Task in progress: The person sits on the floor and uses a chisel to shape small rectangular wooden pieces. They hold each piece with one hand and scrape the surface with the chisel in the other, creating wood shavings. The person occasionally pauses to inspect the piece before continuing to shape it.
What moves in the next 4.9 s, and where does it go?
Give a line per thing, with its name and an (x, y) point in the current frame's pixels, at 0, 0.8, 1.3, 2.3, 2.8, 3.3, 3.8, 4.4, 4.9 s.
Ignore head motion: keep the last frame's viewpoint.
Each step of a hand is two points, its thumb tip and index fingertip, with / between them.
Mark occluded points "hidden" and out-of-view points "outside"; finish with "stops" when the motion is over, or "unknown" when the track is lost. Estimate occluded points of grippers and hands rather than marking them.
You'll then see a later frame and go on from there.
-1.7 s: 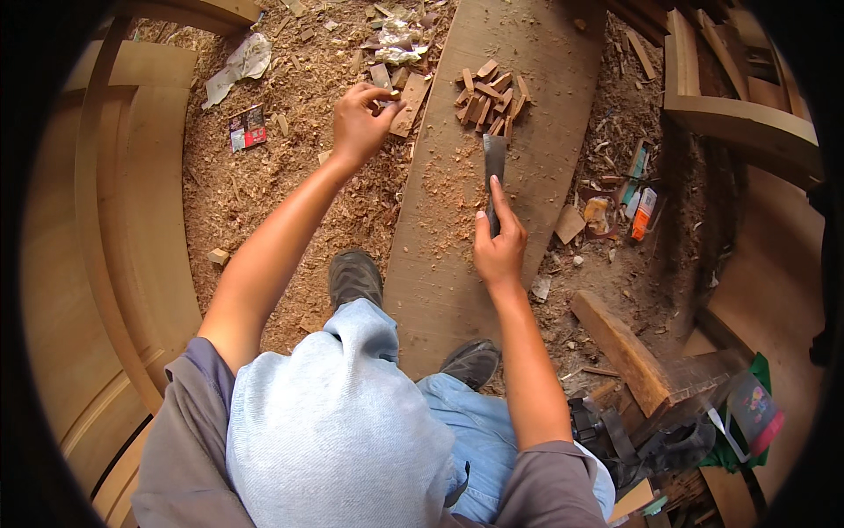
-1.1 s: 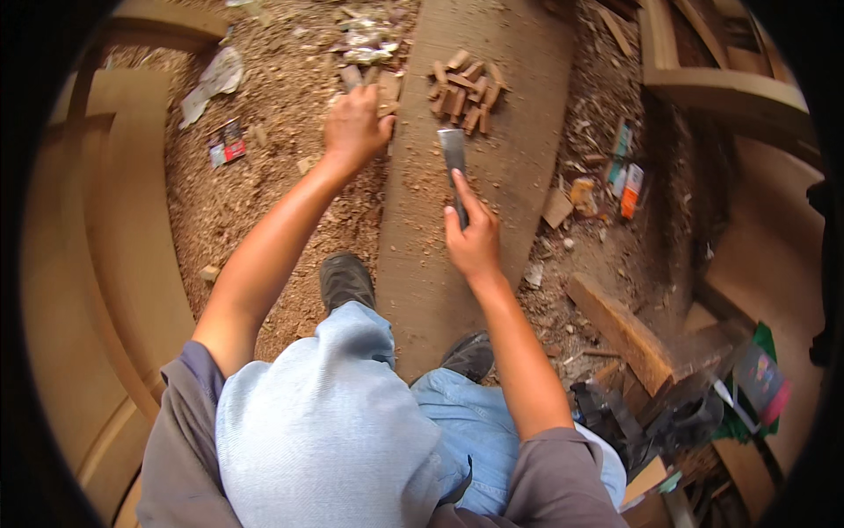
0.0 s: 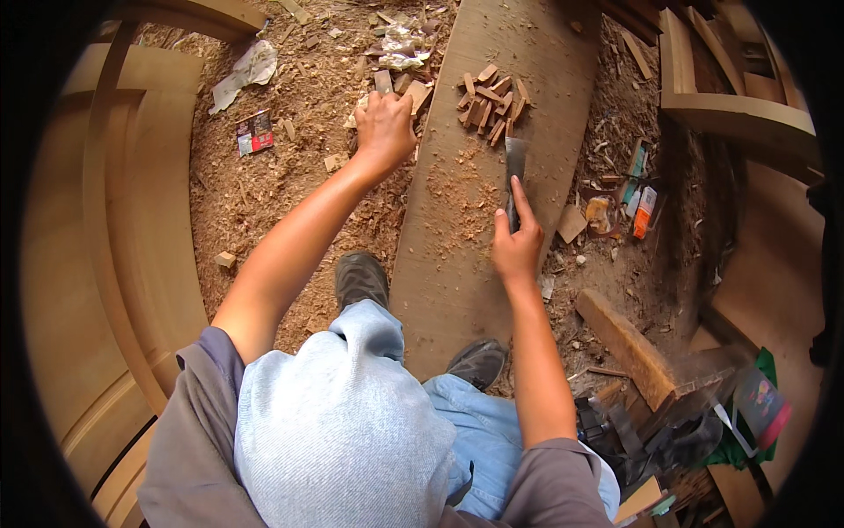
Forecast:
flat rectangular wooden block: (414, 99) (416, 131) (490, 176) (478, 182) stops
left hand: (404, 119)/(402, 115) (394, 157)/(393, 155) (471, 185)/(470, 177) (479, 186)/(476, 174) (475, 187)/(472, 177) (478, 180)/(477, 165) stops
right hand: (501, 214)/(514, 180) (506, 195)/(512, 165) (516, 197)/(513, 198) (514, 206)/(494, 208) (512, 201)/(492, 203) (507, 199)/(487, 205) (509, 199)/(490, 204) (505, 194)/(493, 206) (513, 191)/(495, 208)

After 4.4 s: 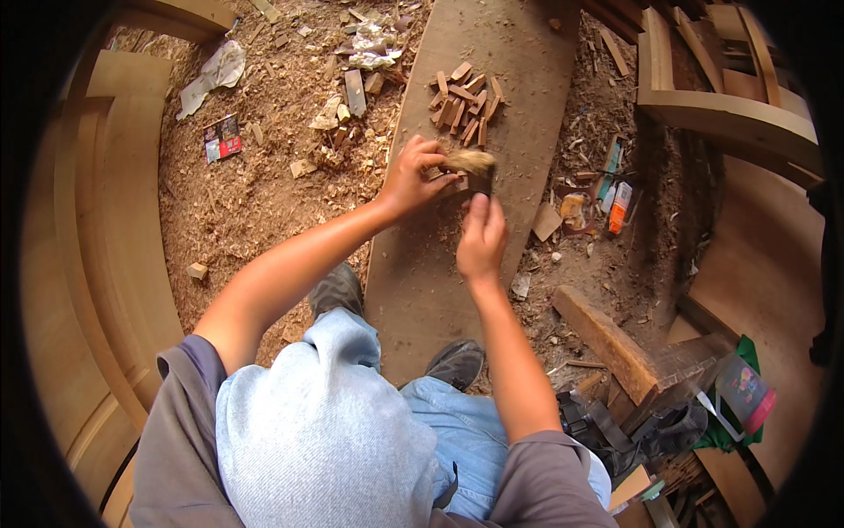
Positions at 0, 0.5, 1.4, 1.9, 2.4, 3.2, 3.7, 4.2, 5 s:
chisel with frayed wooden handle: (477, 197) (492, 196) (478, 193) (510, 196) (499, 205) (492, 206) (503, 205) (497, 185) (504, 212)
small wooden peg: (457, 169) (461, 169) (459, 162) (458, 158) (437, 148) (431, 171) (460, 117) hidden hidden
left hand: (453, 179)/(450, 168) (453, 179)/(452, 168) (452, 179)/(447, 169) (452, 170)/(449, 164) (440, 153)/(437, 162) (431, 181)/(420, 179) (453, 123)/(449, 110) (429, 126)/(447, 98) (426, 150)/(425, 143)
right hand: (480, 195)/(467, 207) (487, 192)/(469, 210) (481, 190)/(474, 208) (515, 191)/(497, 212) (505, 195)/(487, 214) (489, 193)/(481, 205) (497, 196)/(491, 208) (488, 179)/(485, 186) (500, 181)/(505, 187)

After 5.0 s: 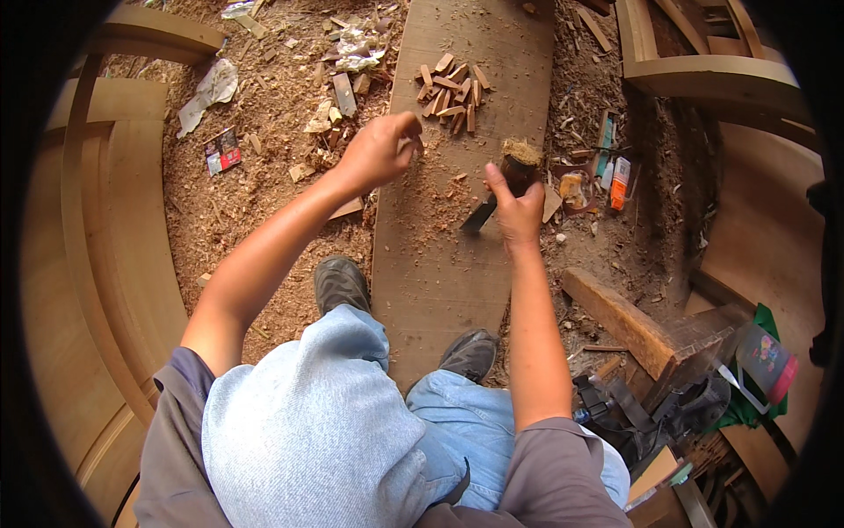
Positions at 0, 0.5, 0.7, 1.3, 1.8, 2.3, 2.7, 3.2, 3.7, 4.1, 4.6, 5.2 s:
chisel with frayed wooden handle: (500, 194) (527, 169) (542, 192) (504, 231) (482, 182) (482, 175) (443, 196) (436, 197) (433, 197) (431, 196) (416, 206) (528, 173)
small wooden peg: hidden (423, 160) (422, 160) (435, 157) (450, 170) (465, 168) (423, 106) (430, 109) (422, 111) (423, 100) (410, 116) (388, 138)
left hand: (418, 142)/(416, 136) (413, 166)/(418, 154) (416, 168)/(419, 153) (437, 166)/(435, 152) (448, 175)/(448, 154) (459, 175)/(460, 170) (419, 112)/(424, 109) (426, 118)/(431, 114) (422, 115)/(428, 108) (420, 121)/(425, 113) (400, 129)/(403, 121) (384, 147)/(386, 141)
right hand: (492, 163)/(499, 170) (540, 155)/(542, 155) (596, 167)/(569, 175) (504, 245)/(501, 211) (457, 191)/(483, 164) (453, 182)/(490, 159) (427, 202)/(467, 135) (422, 201)/(450, 130) (411, 183)/(445, 125) (450, 148)/(477, 117) (394, 193)/(424, 131) (527, 132)/(559, 107)

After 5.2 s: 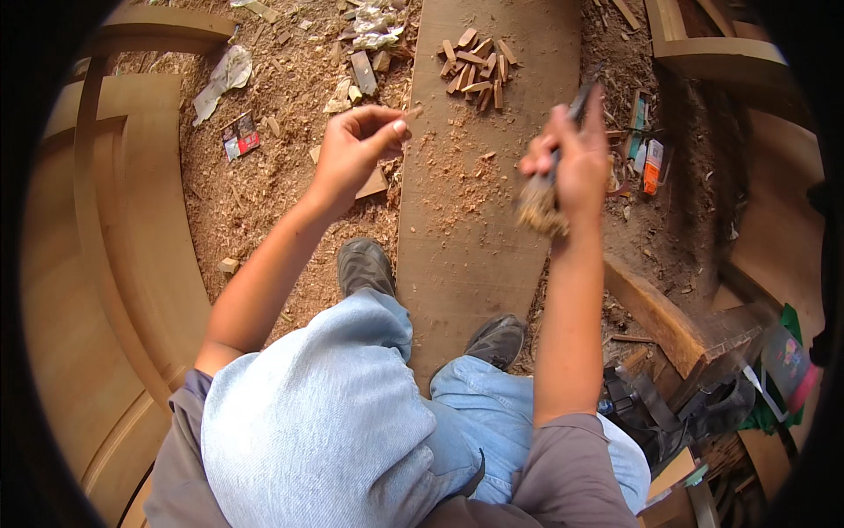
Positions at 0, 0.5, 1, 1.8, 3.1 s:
chisel with frayed wooden handle: (561, 152) (437, 185) (480, 173) (514, 164) (430, 192)
small wooden peg: (410, 115) (429, 98) (391, 99) (389, 117) (426, 100)
left hand: (406, 124)/(409, 118) (424, 109)/(427, 104) (387, 110)/(390, 105) (384, 127)/(389, 120) (418, 108)/(422, 100)
right hand: (559, 108)/(590, 83) (413, 166)/(441, 110) (465, 147)/(495, 101) (506, 135)/(534, 98) (410, 182)/(436, 123)

